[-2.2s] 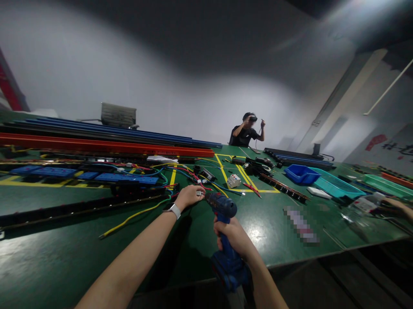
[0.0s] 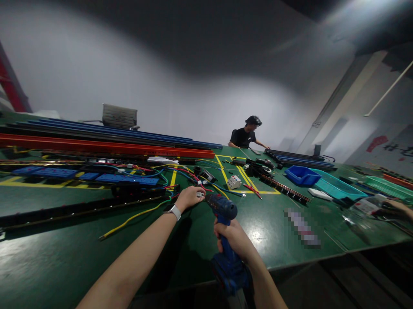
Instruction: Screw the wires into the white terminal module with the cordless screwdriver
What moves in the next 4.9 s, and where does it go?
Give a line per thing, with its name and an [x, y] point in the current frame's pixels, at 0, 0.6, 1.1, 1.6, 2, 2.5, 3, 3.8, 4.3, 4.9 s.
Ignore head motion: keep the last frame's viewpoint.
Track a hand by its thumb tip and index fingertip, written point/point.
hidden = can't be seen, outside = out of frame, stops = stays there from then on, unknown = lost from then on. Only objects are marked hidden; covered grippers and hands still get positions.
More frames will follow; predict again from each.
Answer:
blue cordless screwdriver: [226, 239] [226, 240] [226, 239] [226, 240] [226, 240] [225, 240] [226, 240] [225, 239] [225, 240] [259, 227]
right hand: [215, 226]/[217, 228] [215, 227]/[216, 229] [215, 227]/[217, 228] [215, 227]/[217, 229] [216, 226]/[217, 229] [215, 226]/[217, 229] [215, 227]/[216, 229] [215, 227]/[216, 228] [215, 227]/[216, 227] [250, 219]/[250, 211]

